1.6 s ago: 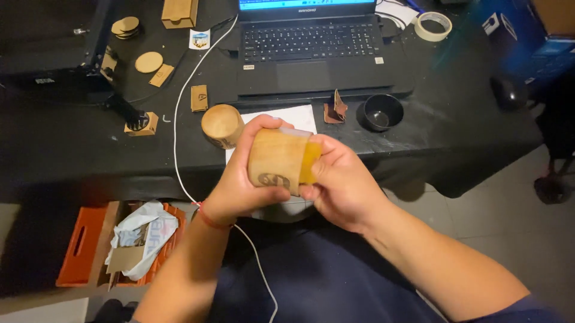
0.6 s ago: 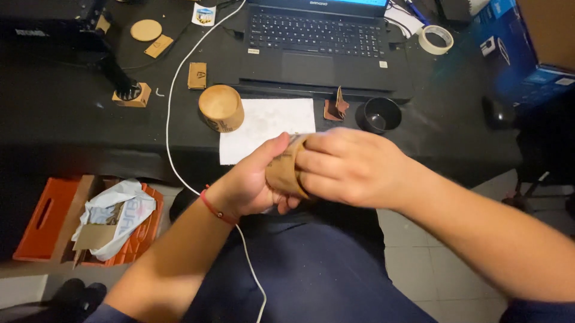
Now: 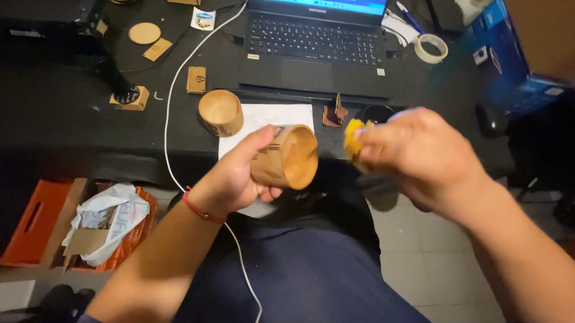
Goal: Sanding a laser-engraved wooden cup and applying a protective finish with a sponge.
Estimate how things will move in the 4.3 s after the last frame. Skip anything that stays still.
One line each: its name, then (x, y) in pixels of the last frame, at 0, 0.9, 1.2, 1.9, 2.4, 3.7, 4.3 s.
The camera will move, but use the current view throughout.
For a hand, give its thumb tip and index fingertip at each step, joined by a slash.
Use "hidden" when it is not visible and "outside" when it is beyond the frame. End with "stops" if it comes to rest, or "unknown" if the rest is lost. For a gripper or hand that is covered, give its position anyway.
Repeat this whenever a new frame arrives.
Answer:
engraved wooden cup, darker finish: (286, 157) (294, 172) (281, 185) (289, 172) (298, 177) (279, 170) (298, 172)
yellow sponge: (357, 144) (332, 187) (385, 171) (306, 144) hidden (338, 194) (334, 199)
left hand: (271, 126)/(299, 153) (312, 216)/(293, 155) (268, 196)/(281, 145) (274, 145)/(323, 158) (297, 191)/(309, 141) (298, 203)/(272, 148) (312, 200)/(276, 163)
right hand: (362, 149)/(357, 141) (325, 183)/(320, 178) (399, 184)/(393, 156) (305, 182)/(312, 178) (330, 200)/(319, 201) (346, 190)/(338, 185) (339, 193)/(332, 183)

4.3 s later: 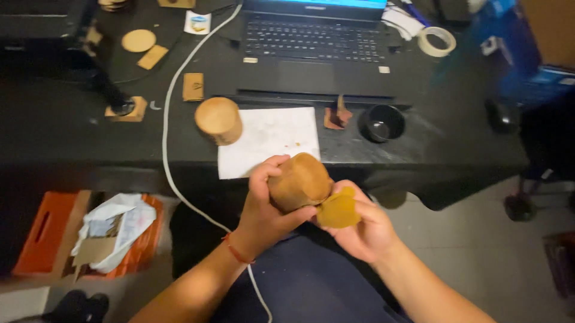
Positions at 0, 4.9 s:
engraved wooden cup, darker finish: (299, 182) (279, 136)
yellow sponge: (338, 209) (304, 52)
white cable: (164, 135) (184, 52)
right hand: (343, 202)/(335, 191) (261, 31)/(279, 59)

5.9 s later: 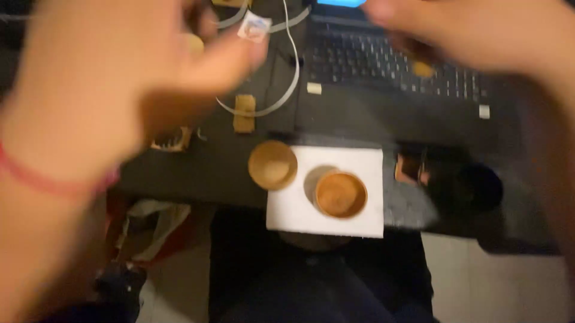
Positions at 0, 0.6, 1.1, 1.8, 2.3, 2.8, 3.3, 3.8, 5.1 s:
engraved wooden cup, darker finish: (340, 195) (340, 205) (353, 202) (353, 198) (277, 242) (334, 233) (338, 190) (339, 180) (210, 198)
engraved wooden cup, pale: (273, 165) (280, 173) (289, 184) (290, 187) (286, 184) (283, 181) (280, 179) (277, 166) (153, 208)
yellow sponge: (422, 68) hidden hidden hidden (574, 142) outside hidden hidden hidden
white paper towel: (319, 191) (319, 191) (319, 191) (319, 191) (319, 191) (319, 191) (319, 191) (319, 191) (304, 183)
folded brown sandpaper: (411, 168) (411, 168) (411, 168) (412, 173) (546, 97) hidden hidden hidden hidden
small black bowl: (479, 188) (479, 188) (479, 188) (479, 188) (479, 188) (479, 188) (479, 188) (517, 217) (480, 185)
left hand: (258, 47)/(193, 45) (298, 210)/(283, 146) (307, 222)/(303, 157) (321, 236)/(336, 197) (246, 219)/(259, 198) (322, 195)/(329, 185) (307, 205)/(316, 204) (311, 191)/(310, 192) (185, 234)/(192, 214)
right hand: (377, 3)/(417, 64) (344, 237)/(356, 196) (350, 235)/(385, 188) (407, 225)/(428, 185) outside outside (506, 234)/(505, 215) (530, 254)/(529, 250) (331, 208)/(316, 186)

